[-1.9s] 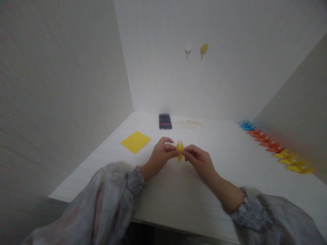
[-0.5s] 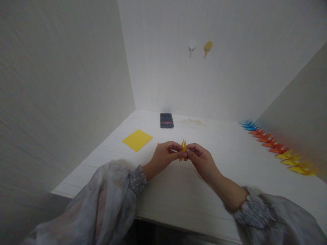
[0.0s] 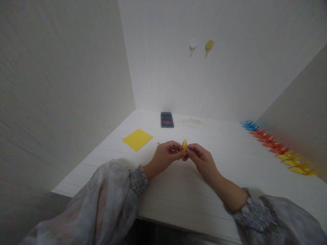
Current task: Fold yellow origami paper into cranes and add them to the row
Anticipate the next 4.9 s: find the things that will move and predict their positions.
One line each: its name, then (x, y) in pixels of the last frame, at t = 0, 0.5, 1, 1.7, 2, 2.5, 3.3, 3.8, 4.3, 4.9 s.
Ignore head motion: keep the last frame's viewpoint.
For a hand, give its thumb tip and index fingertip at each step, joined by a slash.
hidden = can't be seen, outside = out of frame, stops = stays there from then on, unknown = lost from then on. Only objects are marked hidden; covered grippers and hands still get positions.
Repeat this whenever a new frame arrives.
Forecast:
partly folded yellow paper crane: (184, 148) (184, 155) (183, 156) (183, 159) (182, 160) (183, 159) (183, 159) (182, 155) stops
left hand: (187, 154)/(183, 150) (187, 158)/(179, 150) (188, 157)/(179, 150) (188, 158)/(179, 152) (188, 159)/(180, 152) (188, 159)/(179, 151) (187, 158)/(177, 150) (186, 154)/(175, 147) stops
right hand: (186, 150)/(185, 151) (189, 152)/(189, 144) (187, 153)/(186, 149) (185, 153)/(186, 155) (186, 152)/(187, 156) (189, 148)/(187, 150) (196, 141)/(192, 146) (186, 151)/(187, 153) (190, 147)/(190, 151) (185, 151)/(186, 154)

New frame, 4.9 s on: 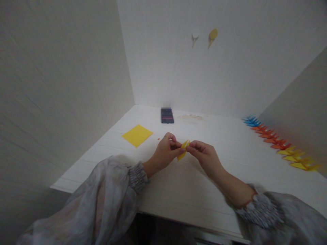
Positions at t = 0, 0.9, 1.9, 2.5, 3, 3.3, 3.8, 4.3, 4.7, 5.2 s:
partly folded yellow paper crane: (183, 150) (181, 148) (181, 142) (184, 150) (186, 152) (185, 155) (185, 162) (184, 163) (183, 160) (180, 155)
left hand: (187, 149)/(175, 142) (185, 149)/(174, 140) (185, 146)/(184, 145) (187, 149)/(189, 148) (189, 152)/(189, 151) (189, 153)/(189, 153) (191, 159)/(189, 161) (192, 156)/(190, 160) (190, 153)/(189, 155) (187, 148)/(186, 149)
right hand: (187, 147)/(187, 150) (184, 152)/(185, 154) (185, 151)/(185, 152) (190, 146)/(188, 143) (191, 145)/(188, 146) (191, 148)/(190, 146) (194, 154)/(195, 155) (195, 154)/(191, 155) (194, 153)/(189, 153) (194, 150)/(185, 148)

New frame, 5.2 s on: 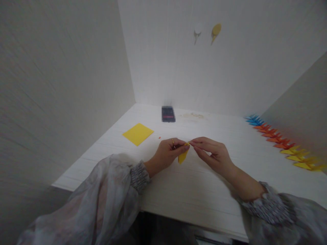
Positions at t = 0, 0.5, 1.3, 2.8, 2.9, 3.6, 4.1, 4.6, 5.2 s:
left hand: (189, 147)/(188, 148) (189, 149)/(190, 150) (188, 151)/(189, 153) (189, 152)/(190, 154) (189, 152)/(189, 155) (191, 152)/(191, 155) (190, 152)/(189, 155) (191, 152)/(189, 155) (192, 153)/(188, 153)
right hand: (197, 149)/(188, 147) (193, 145)/(192, 149) (192, 148)/(193, 149) (193, 148)/(191, 153) (192, 149)/(191, 153) (192, 150)/(193, 153) (191, 148)/(192, 150) (192, 147)/(193, 152) (193, 145)/(195, 149)

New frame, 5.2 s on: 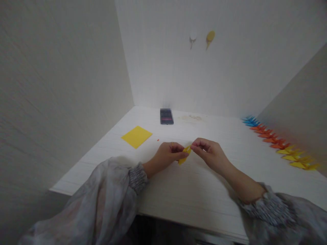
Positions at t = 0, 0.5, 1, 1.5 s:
left hand: (189, 154)/(186, 154) (189, 154)/(186, 155) (189, 156)/(186, 156) (187, 150)/(183, 146)

